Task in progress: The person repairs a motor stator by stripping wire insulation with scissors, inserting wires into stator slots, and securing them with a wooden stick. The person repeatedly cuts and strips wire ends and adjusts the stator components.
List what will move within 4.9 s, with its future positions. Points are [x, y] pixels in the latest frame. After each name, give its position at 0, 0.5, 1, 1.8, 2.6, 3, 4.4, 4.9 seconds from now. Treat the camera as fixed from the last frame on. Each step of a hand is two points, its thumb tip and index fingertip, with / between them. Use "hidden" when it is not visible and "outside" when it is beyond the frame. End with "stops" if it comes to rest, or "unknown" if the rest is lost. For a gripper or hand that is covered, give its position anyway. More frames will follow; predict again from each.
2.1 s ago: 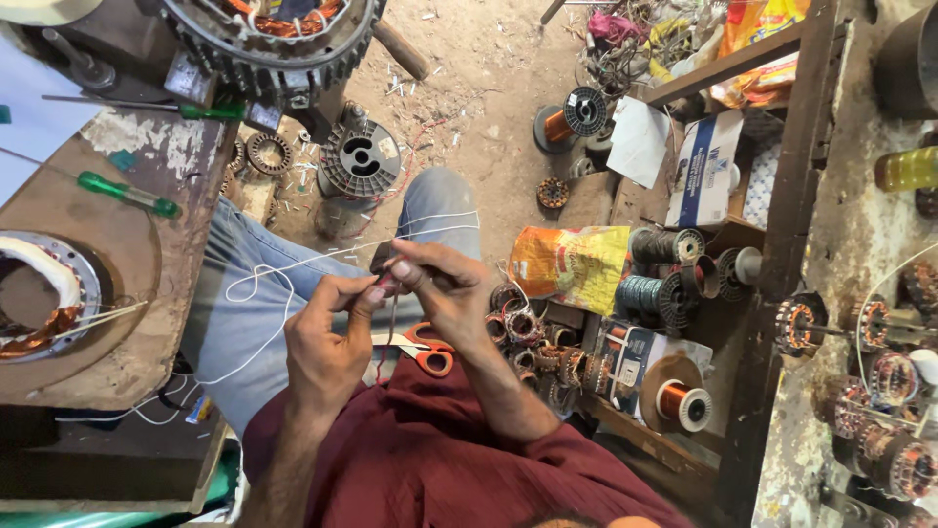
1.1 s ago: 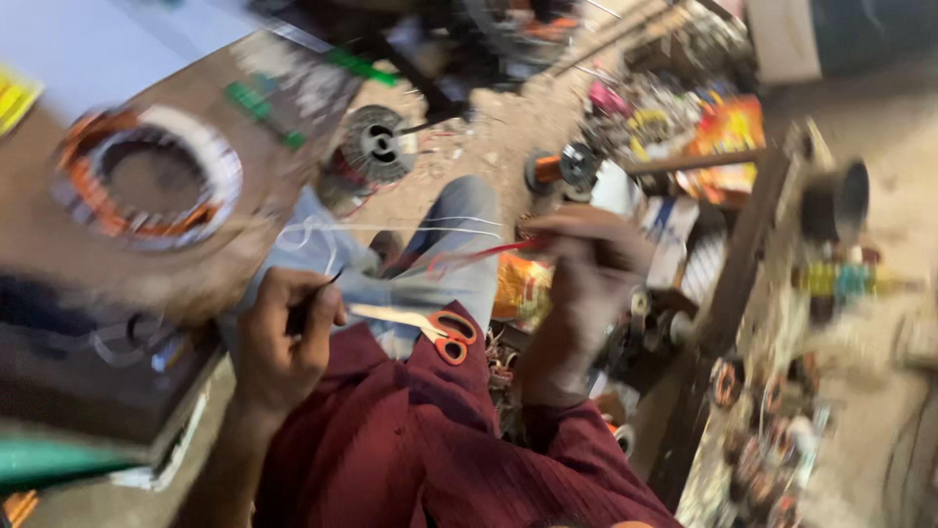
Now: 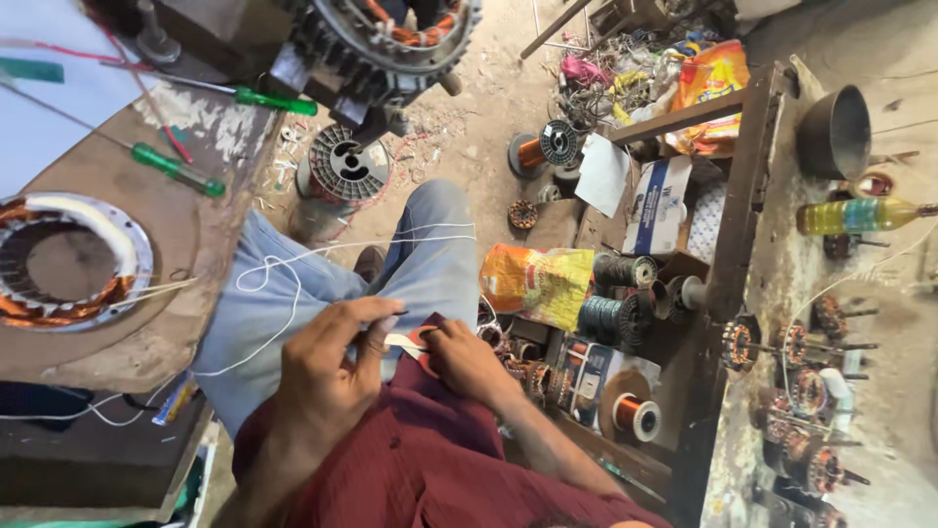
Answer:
orange-handled scissors: [416, 346] [475, 319] [480, 299] [454, 298] [437, 304] [437, 305] [448, 285] [445, 286]
short black wire: [390, 314] [447, 302] [488, 296] [473, 292] [470, 293] [466, 292] stops
left hand: [389, 320]/[390, 304] [444, 310]/[452, 288] [479, 305]/[485, 286] [467, 302]/[472, 283] [462, 304]/[466, 285] [456, 301]/[462, 284] [463, 300]/[468, 280] [457, 294]/[465, 277]
right hand: [434, 363]/[427, 337] [504, 345]/[492, 312] [503, 325]/[498, 293] [451, 337]/[458, 318] [437, 341]/[439, 318] [435, 340]/[435, 311] [438, 319]/[454, 308] [436, 320]/[442, 299]

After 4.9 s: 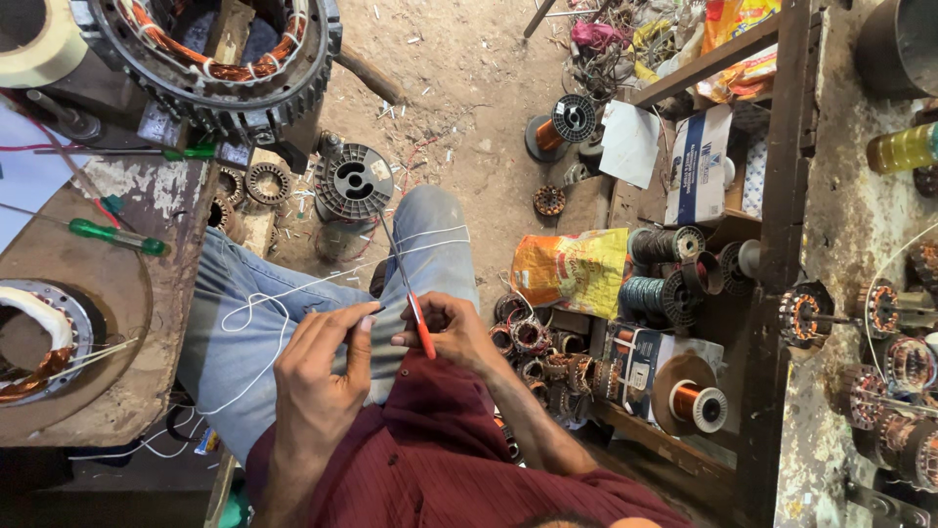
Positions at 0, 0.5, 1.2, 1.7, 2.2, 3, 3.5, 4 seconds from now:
orange-handled scissors: [413, 302] [413, 301] [426, 302] [397, 319] [387, 310] [392, 315] [425, 370] [432, 393]
short black wire: [374, 311] [373, 312] [363, 310] [353, 289] [341, 293] [347, 298] [337, 301] [356, 311]
left hand: [368, 322]/[371, 303] [365, 321]/[369, 303] [358, 318]/[353, 303] [343, 301]/[336, 292] [339, 303]/[330, 295] [342, 307]/[336, 294] [333, 309]/[322, 296] [347, 327]/[353, 302]
right hand: [399, 340]/[404, 317] [399, 339]/[405, 318] [399, 343]/[420, 313] [390, 368]/[394, 320] [382, 351]/[402, 326] [382, 342]/[405, 333] [466, 408]/[445, 369] [376, 344]/[384, 279]

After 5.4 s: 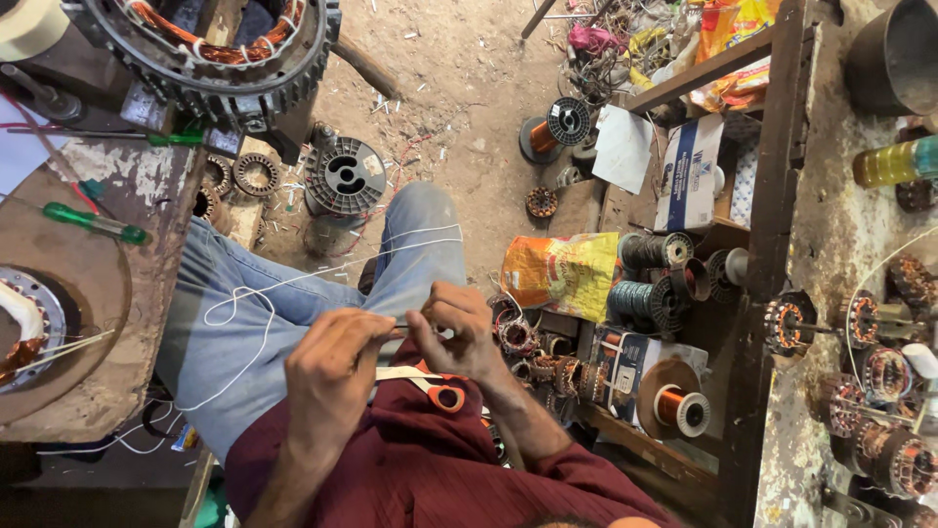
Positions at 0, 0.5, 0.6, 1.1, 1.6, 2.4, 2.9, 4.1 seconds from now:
orange-handled scissors: [424, 383] [422, 372] [426, 372] [414, 302] [343, 297] [362, 302] [392, 324] [427, 384]
short black wire: [399, 327] [371, 306] [381, 301] [306, 279] [288, 288] [314, 294] [322, 282] [358, 312]
left hand: [384, 327]/[382, 322] [374, 312]/[367, 299] [381, 306]/[375, 293] [301, 288]/[294, 273] [291, 297]/[278, 290] [314, 298]/[305, 291] [323, 295]/[315, 275] [359, 319]/[356, 304]
right hand: [409, 309]/[426, 323] [450, 387]/[432, 360] [445, 388]/[433, 361] [399, 349]/[404, 318] [342, 352]/[362, 314] [356, 316]/[392, 320] [370, 356]/[379, 303] [386, 313]/[367, 301]

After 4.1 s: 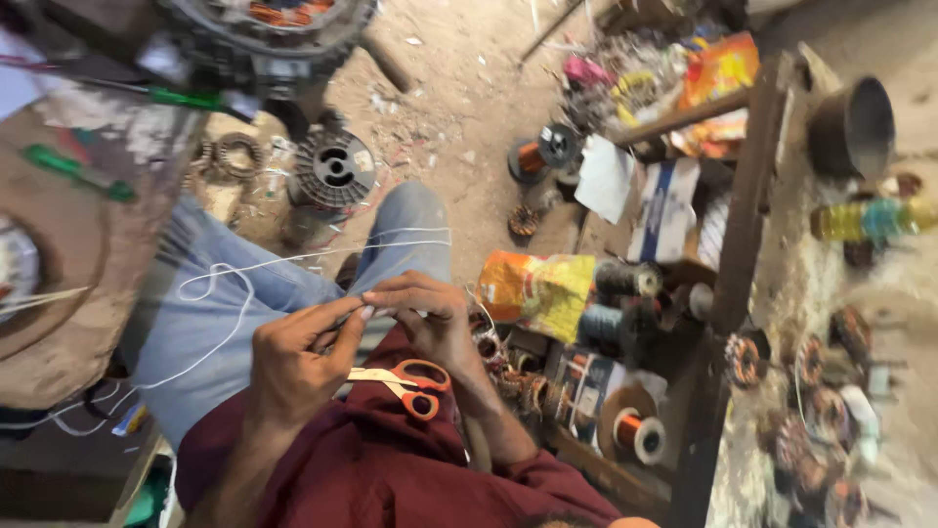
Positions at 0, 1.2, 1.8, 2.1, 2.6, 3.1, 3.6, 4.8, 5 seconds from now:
orange-handled scissors: [399, 383] [399, 383] [399, 383] [399, 383] [399, 383] [399, 383] [399, 383] [522, 361] [514, 343]
short black wire: [366, 305] [381, 305] [405, 301] [406, 309] [430, 317] [494, 324] [501, 320] [551, 289] [558, 301]
left hand: [368, 311]/[366, 296] [364, 307]/[369, 295] [397, 311]/[395, 300] [406, 299]/[390, 312] [406, 325]/[423, 309] [492, 325]/[473, 326] [492, 332]/[497, 317] [536, 294]/[552, 283] [544, 305]/[557, 294]
right hand: [392, 308]/[376, 295] [430, 304]/[426, 270] [426, 311]/[413, 293] [425, 309]/[414, 298] [431, 306]/[436, 314] [510, 311]/[513, 326] [514, 308]/[515, 325] [510, 391]/[503, 356] [514, 378]/[503, 339]

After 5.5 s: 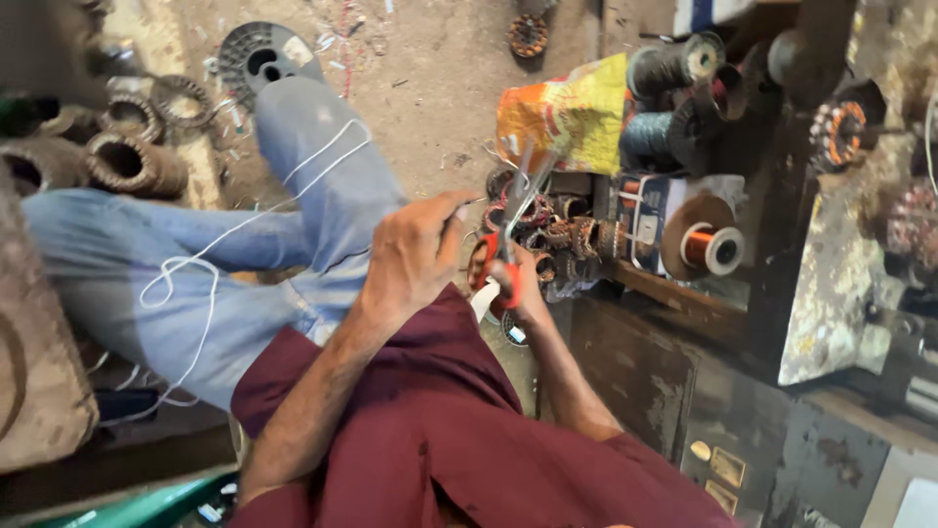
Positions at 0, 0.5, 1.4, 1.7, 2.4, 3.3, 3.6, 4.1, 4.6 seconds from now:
orange-handled scissors: [506, 239] [426, 270] [260, 334] stops
short black wire: [472, 202] [334, 265] outside outside hidden outside outside outside outside
left hand: [457, 217]/[467, 198] [336, 289]/[325, 261] outside outside outside outside outside outside outside
right hand: [486, 266]/[481, 257] [408, 307]/[406, 310] outside outside [101, 294]/[87, 290] outside outside outside outside

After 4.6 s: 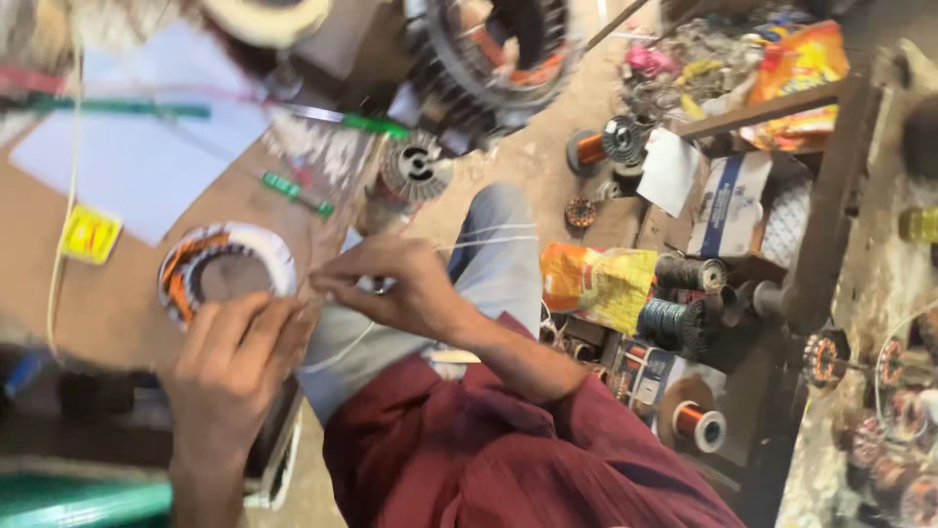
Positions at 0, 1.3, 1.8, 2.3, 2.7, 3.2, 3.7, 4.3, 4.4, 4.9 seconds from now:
short black wire: [312, 298] [317, 296] [323, 299] [320, 304] [315, 301] [312, 300] [310, 300] [298, 295] [300, 294] [260, 343]
left hand: [306, 320]/[292, 301] [306, 309]/[307, 288] [309, 310]/[312, 288] [305, 307]/[308, 284] [295, 311]/[296, 294] [293, 309]/[295, 293] [296, 311]/[292, 296] [290, 306]/[291, 291] [289, 310]/[287, 296] [267, 337]/[250, 326]
right hand: [336, 313]/[323, 296] [346, 311]/[339, 291] [346, 323]/[335, 304] [344, 317]/[335, 301] [341, 313]/[336, 296] [340, 311]/[333, 296] [341, 312]/[331, 298] [365, 258]/[358, 234] [356, 260]/[346, 229] [293, 316]/[273, 284]

